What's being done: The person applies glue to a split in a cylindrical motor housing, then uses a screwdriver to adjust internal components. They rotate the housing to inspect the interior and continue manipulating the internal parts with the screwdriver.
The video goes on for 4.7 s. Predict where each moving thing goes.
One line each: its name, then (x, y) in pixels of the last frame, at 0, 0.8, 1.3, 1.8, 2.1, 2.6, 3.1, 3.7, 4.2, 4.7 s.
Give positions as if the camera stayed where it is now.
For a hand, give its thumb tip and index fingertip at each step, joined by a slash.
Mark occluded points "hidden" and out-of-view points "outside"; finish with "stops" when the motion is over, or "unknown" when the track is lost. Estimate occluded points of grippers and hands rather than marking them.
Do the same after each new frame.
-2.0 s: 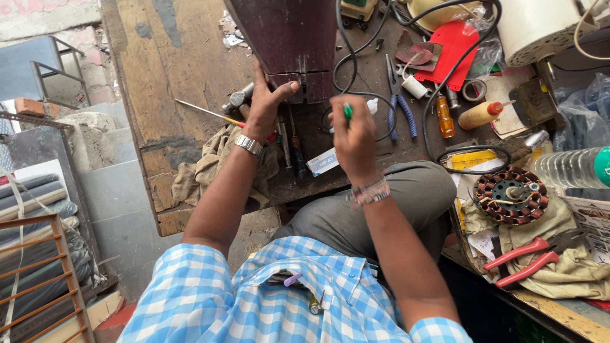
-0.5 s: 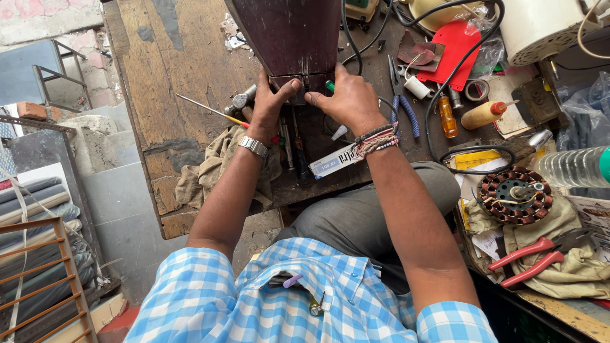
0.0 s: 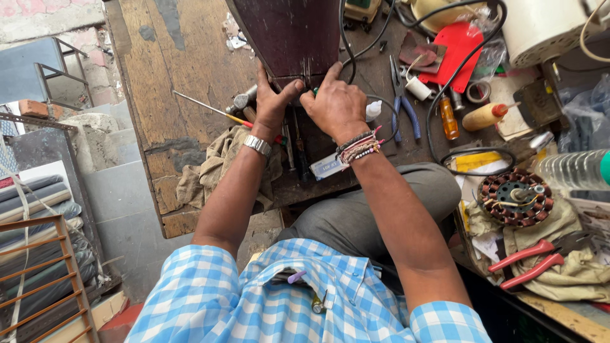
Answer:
small green screwdriver: (315, 91) (340, 119) (392, 136) (434, 114) (428, 113) stops
white glue bottle: (373, 110) (373, 110) (373, 110) (373, 110) (373, 110) (373, 110) (378, 112) (379, 108) (386, 117) (272, 100)
white glue bottle cap: (341, 132) (341, 132) (341, 132) (341, 132) (341, 132) (400, 124) (390, 100) (398, 99) (422, 113) (418, 114)
left hand: (300, 86)/(269, 57) (300, 86)/(273, 59) (297, 85)/(264, 54) (253, 107)/(256, 100) (300, 139)/(301, 130) (365, 140)/(361, 110) (384, 121)/(380, 102) (385, 117)/(380, 102) (381, 131)/(375, 110) (280, 109)/(267, 94)
right hand: (309, 94)/(345, 62) (323, 124)/(334, 108) (383, 134)/(394, 134) (426, 139)/(432, 131) (357, 140)/(351, 132) (395, 123)/(399, 118) (392, 101)/(397, 91) (402, 101)/(408, 91) (427, 109)/(433, 102) (420, 109)/(426, 101)

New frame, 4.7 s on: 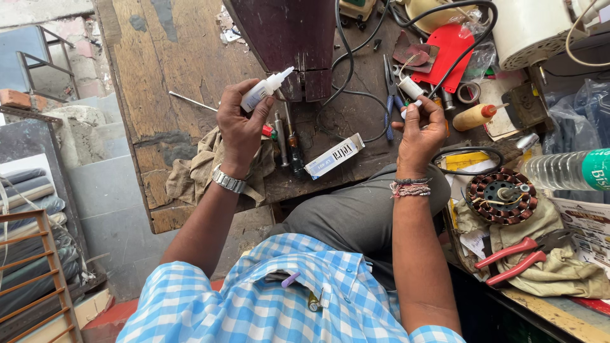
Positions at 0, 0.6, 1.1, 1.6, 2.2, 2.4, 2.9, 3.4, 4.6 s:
white glue bottle: (264, 91) (271, 90) (273, 88) (271, 87) (311, 120) (334, 132) (342, 138) (294, 112) (317, 114)
white glue bottle cap: (409, 111) (409, 109) (408, 109) (409, 109) (396, 110) (378, 114) (380, 117) (388, 114) (388, 114)
left hand: (272, 101)/(259, 85) (277, 99)/(267, 84) (278, 98)/(269, 82) (277, 97)/(268, 80) (312, 134)/(304, 119) (334, 145)/(328, 130) (340, 149)/(335, 133) (302, 125)/(292, 116) (318, 112)/(317, 111)
right hand: (412, 105)/(418, 98) (410, 105)/(416, 97) (409, 105)/(414, 97) (409, 105)/(414, 98) (398, 110)/(404, 102) (383, 118)/(389, 105) (387, 117)/(394, 105) (392, 114)/(400, 105) (391, 114)/(398, 104)

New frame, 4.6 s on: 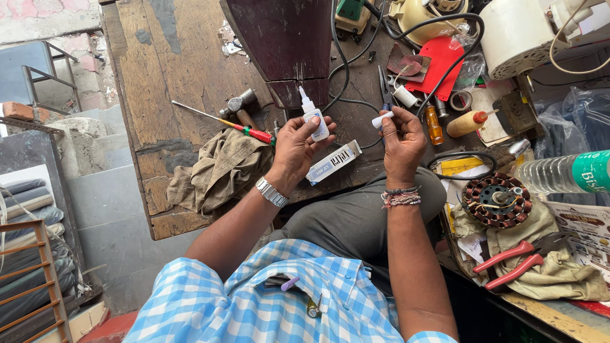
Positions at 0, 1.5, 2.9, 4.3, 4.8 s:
white glue bottle: (314, 119) (339, 140) (361, 144) (372, 154) (363, 144)
white glue bottle cap: (382, 119) (364, 124) (381, 130) (387, 143) (382, 134)
left hand: (315, 118)/(314, 117) (341, 152)/(337, 135) (359, 157)/(363, 142) (368, 168)/(375, 158) (364, 156)/(367, 136)
right hand: (385, 119)/(392, 110) (369, 127)/(372, 114) (383, 133)/(384, 120) (389, 140)/(378, 121) (374, 134)/(373, 124)

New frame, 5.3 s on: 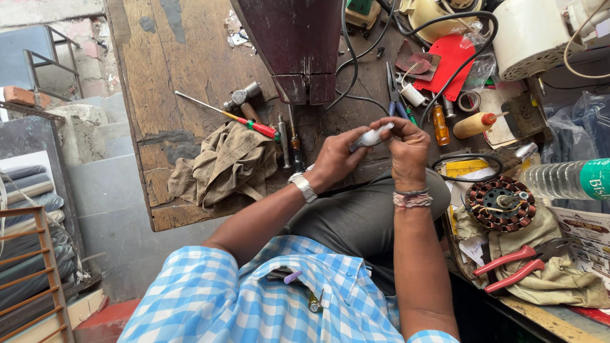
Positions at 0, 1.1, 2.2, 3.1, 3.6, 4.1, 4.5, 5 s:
white glue bottle: (368, 138) (388, 125) (386, 137) hidden hidden hidden hidden hidden
white glue bottle cap: (385, 128) (414, 118) (413, 122) hidden hidden hidden hidden hidden
white Tetra glue box: hidden (353, 152) (356, 132) (388, 120) (555, 140) (531, 130) (517, 138) (517, 138)
left hand: (368, 152)/(371, 129) (342, 170)/(338, 138) (349, 147)/(350, 121) (368, 145)/(363, 107) (350, 177)/(352, 143) (349, 177)/(352, 164) (341, 176)/(351, 170) (343, 179)/(346, 172)
right hand: (381, 130)/(381, 120) (415, 113)/(418, 103) (419, 117)/(418, 108) (368, 127)/(403, 100) (554, 133)/(593, 127) (550, 131)/(572, 116) (370, 123)/(373, 118) (344, 149)/(344, 138)

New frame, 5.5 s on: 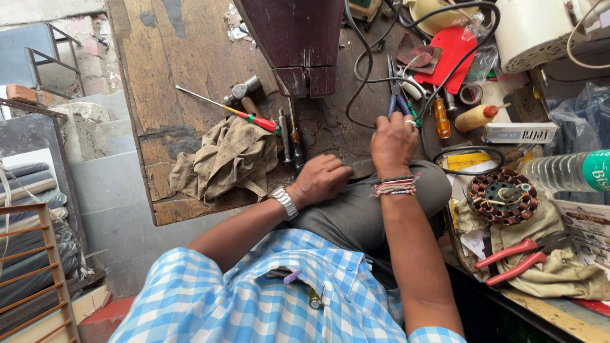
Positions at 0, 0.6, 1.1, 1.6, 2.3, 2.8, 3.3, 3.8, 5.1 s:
maroon motor housing: (292, 40) (292, 40) (292, 40) (292, 40) (292, 40) (293, 25) (348, 55) (347, 81) (349, 78)
black power cord: (366, 83) (364, 79) (362, 80) (365, 78) (435, 90) stops
left hand: (345, 174)/(348, 169) (303, 92)/(288, 62) (294, 93)/(285, 62) (292, 91)/(287, 59) outside outside (284, 30)/(293, 56) (302, 96)/(300, 104) (300, 51)/(306, 39)
right hand: (377, 126)/(378, 123) (369, 124)/(370, 122) (366, 125)/(367, 122) (364, 126)/(364, 123) (308, 108)/(328, 94) (322, 95)/(330, 70) (396, 91)/(411, 71) (400, 98)/(407, 84) (394, 105)/(396, 100)

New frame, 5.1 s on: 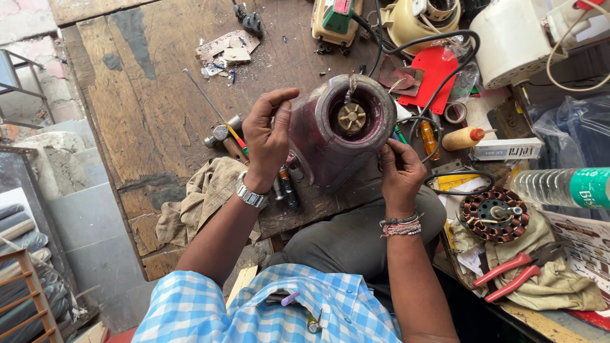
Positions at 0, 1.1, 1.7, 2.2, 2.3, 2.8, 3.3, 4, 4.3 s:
left hand: (287, 105)/(292, 93) (341, 95)/(335, 72) (334, 89)/(331, 68) (333, 92)/(328, 73) (334, 92)/(328, 73) (333, 110)/(329, 81) (329, 178)/(317, 92) (336, 158)/(332, 110) (339, 154)/(331, 112)
right hand: (384, 146)/(385, 140) (337, 155)/(366, 126) (334, 163)/(378, 117) (333, 164)/(386, 89) (333, 164)/(388, 89) (323, 178)/(391, 119) (328, 186)/(390, 124) (347, 164)/(389, 116) (346, 166)/(388, 118)

